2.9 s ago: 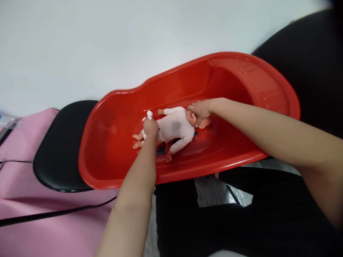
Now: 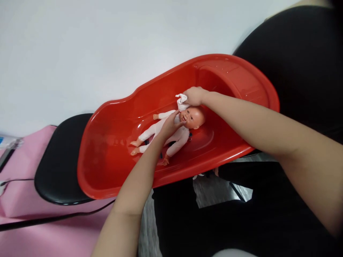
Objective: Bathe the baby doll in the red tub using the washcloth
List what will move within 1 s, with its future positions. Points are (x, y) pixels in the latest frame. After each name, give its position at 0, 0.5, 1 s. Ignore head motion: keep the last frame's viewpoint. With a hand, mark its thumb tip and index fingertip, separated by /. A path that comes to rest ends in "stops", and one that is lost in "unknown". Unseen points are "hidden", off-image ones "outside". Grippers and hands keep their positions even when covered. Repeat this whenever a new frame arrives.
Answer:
white patterned washcloth: (182, 102) (189, 105) (196, 108)
left hand: (185, 122)/(181, 110) (186, 131)/(179, 110) (188, 139)/(183, 118)

